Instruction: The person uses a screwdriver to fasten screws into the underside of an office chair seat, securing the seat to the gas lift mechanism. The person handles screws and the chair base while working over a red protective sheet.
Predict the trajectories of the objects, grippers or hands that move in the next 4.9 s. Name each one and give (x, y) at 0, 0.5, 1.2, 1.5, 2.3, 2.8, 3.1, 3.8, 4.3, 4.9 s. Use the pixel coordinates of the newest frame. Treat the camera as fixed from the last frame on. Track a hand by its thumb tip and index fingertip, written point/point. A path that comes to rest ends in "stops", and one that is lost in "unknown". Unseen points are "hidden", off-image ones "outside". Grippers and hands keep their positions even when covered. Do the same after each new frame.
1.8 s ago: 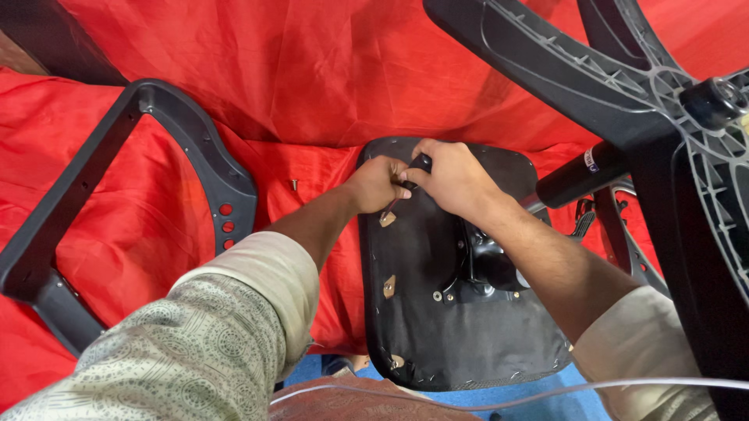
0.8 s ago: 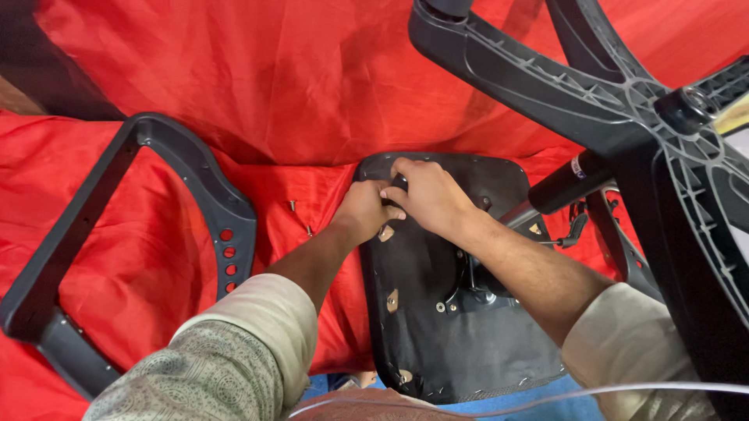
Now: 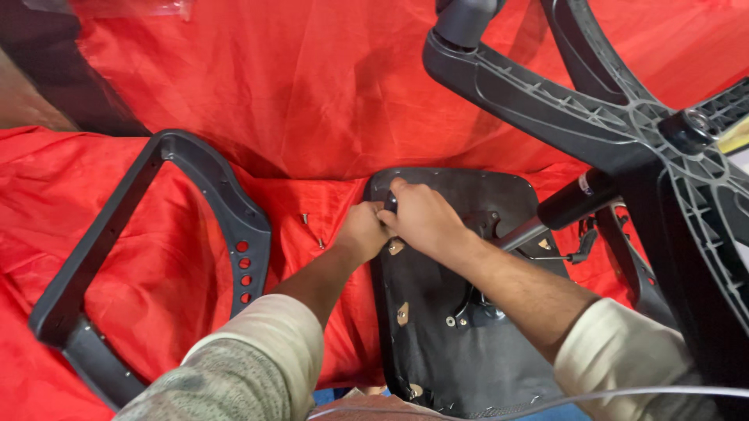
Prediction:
black-handled screwdriver: (391, 206) (391, 208) (402, 217) (403, 214) (409, 202) (405, 207) (402, 204) (410, 204) (411, 206) (410, 214)
left hand: (397, 227)/(392, 225) (399, 237)/(386, 228) (376, 270)/(393, 249) (373, 273)/(393, 248) (413, 224)/(402, 223) (413, 231)/(406, 222) (407, 225)/(405, 217) (411, 232)/(399, 225) (411, 231)/(399, 226) (416, 237)/(411, 228)
right hand: (385, 215)/(401, 197) (389, 218)/(384, 201) (394, 216)/(406, 197) (395, 218)/(393, 201) (401, 207)/(399, 175) (398, 213)/(402, 200) (397, 211)/(397, 189) (410, 215)/(400, 195) (411, 216)/(399, 199) (404, 222)/(408, 206)

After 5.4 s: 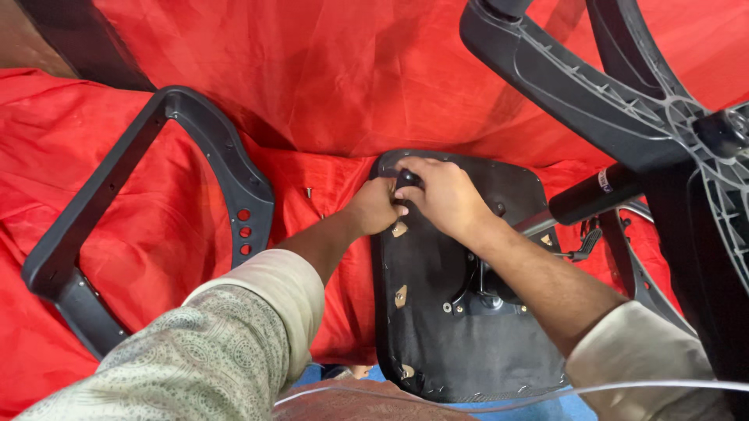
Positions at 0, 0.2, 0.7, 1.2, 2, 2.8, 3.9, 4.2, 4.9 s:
right hand: (400, 191)/(400, 163) (394, 193)/(403, 171) (427, 197)/(400, 194) (411, 198)/(399, 182) (410, 200)/(404, 184) (396, 188)/(388, 162) (407, 190)/(395, 166) stops

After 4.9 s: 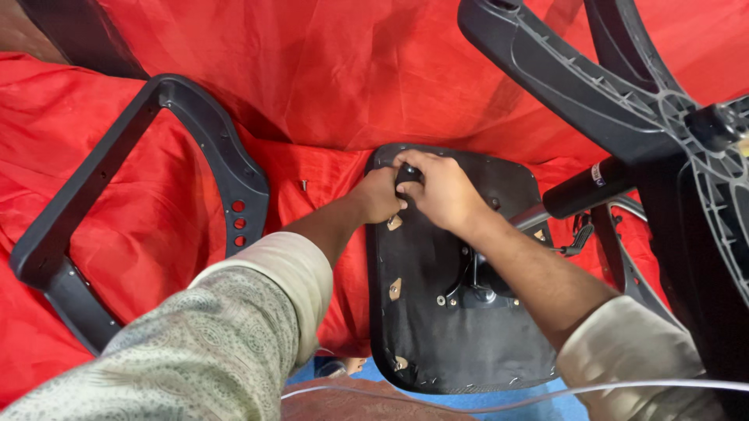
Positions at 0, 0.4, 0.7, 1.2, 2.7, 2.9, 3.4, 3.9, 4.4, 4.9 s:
left hand: (406, 203)/(411, 193) (409, 207)/(402, 203) (404, 209)/(403, 198) (412, 201)/(406, 193) (392, 201)/(395, 195) (400, 205)/(397, 194) (410, 202)/(404, 188) (406, 199)/(406, 189) (395, 197)/(399, 188) (390, 201)/(395, 189)
right hand: (403, 189)/(399, 165) (398, 186)/(396, 157) (397, 184)/(405, 161) (409, 181)/(399, 154) (391, 179)/(385, 146) (395, 183)/(403, 158) (411, 185)/(394, 162) (393, 183)/(401, 160) (390, 176)/(390, 153) (387, 182)/(388, 162)

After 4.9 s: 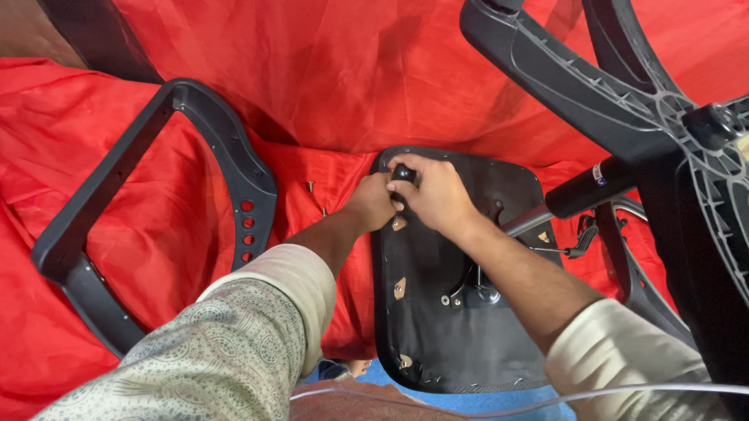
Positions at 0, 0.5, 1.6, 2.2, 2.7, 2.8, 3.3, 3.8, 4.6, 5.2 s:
black-handled screwdriver: (401, 181) (396, 180) (408, 178) (399, 177) (404, 178) (411, 176) (415, 176) (412, 177) (412, 177) (412, 193)
left hand: (396, 206)/(401, 194) (406, 207)/(399, 196) (410, 209)/(405, 193) (403, 203)/(401, 191) (406, 205)/(403, 187) (409, 205)/(404, 191) (406, 201)/(403, 193) (417, 205)/(407, 194) (409, 201)/(409, 191) (379, 222)/(389, 216)
right hand: (393, 187)/(395, 167) (393, 185)/(380, 156) (402, 185)/(402, 166) (393, 187)/(396, 166) (393, 181)/(392, 161) (404, 181)/(404, 162) (405, 182)/(416, 161) (411, 184)/(400, 158) (410, 180)/(398, 150) (412, 204)/(409, 182)

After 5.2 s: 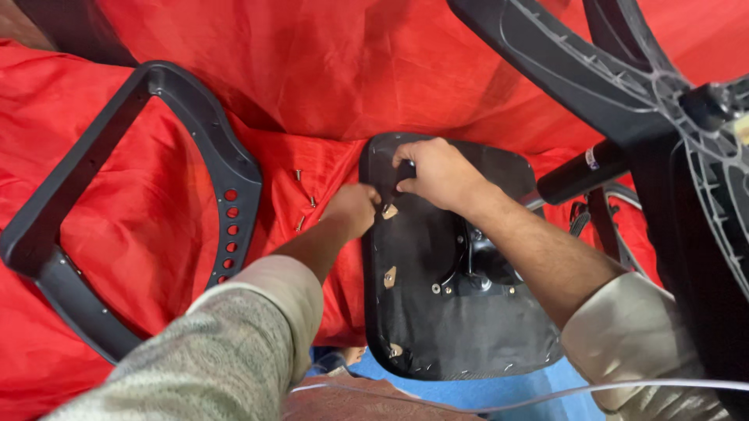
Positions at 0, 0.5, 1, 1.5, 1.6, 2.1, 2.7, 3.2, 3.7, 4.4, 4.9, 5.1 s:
black-handled screwdriver: (403, 178) (402, 177) (409, 179) (408, 174) (407, 174) (402, 172) (401, 173) (404, 175) (398, 177) (430, 237) (426, 257) (419, 266)
left hand: (369, 209)/(380, 202) (362, 238)/(378, 215) (368, 238)/(381, 206) (367, 235)/(383, 205) (368, 235)/(384, 205) (369, 239)/(386, 206) (368, 241)/(382, 212) (368, 242)/(378, 213) (368, 242)/(380, 208) (304, 218)/(305, 217) (315, 206)/(307, 200) (312, 210)/(309, 206)
right hand: (402, 189)/(399, 166) (400, 179)/(413, 161) (405, 173)/(420, 159) (412, 181)/(412, 157) (408, 178)/(406, 153) (400, 177)/(399, 154) (389, 172)/(400, 153) (391, 171)/(408, 158) (389, 179)/(406, 163) (448, 248)/(445, 246) (445, 273)/(423, 257) (437, 284)/(421, 267)

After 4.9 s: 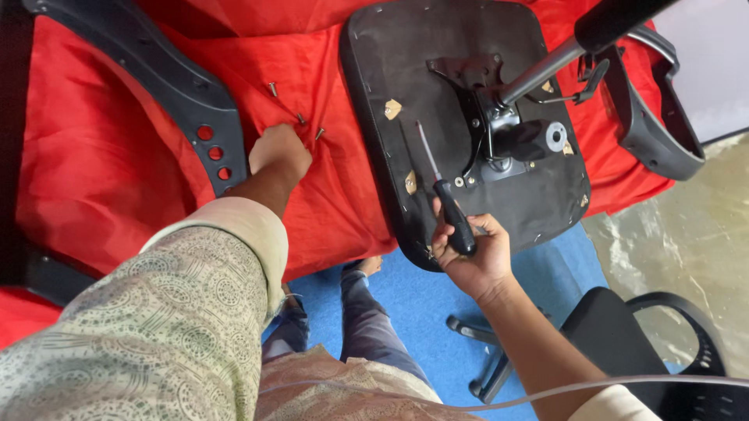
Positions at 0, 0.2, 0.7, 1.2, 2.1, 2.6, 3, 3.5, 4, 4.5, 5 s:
black-handled screwdriver: (447, 201) (441, 214) (471, 254) (480, 270) (491, 210) (477, 181) (468, 155) (474, 153) (481, 143) (477, 145) (494, 138)
small silver screw: hidden hidden hidden (411, 211) (407, 167) (405, 148) (426, 99) (436, 115) (430, 129) (433, 116) (433, 75)
left hand: (303, 153)/(292, 145) (300, 157)/(296, 151) (332, 163)/(331, 162) (408, 205)/(406, 196) (385, 176)/(387, 179) (398, 143)/(395, 141) (418, 100)/(423, 106) (431, 118)/(432, 125) (426, 133)/(427, 141) (433, 119)/(435, 123) (429, 80)/(429, 74)
right hand: (472, 219)/(443, 201) (465, 234)/(442, 214) (480, 243)/(455, 238) (488, 275)/(485, 259) (474, 248)/(464, 233) (478, 212)/(486, 162) (465, 186)/(473, 149) (472, 186)/(479, 154) (485, 184)/(485, 138) (483, 185)/(486, 141) (495, 168)/(506, 136)

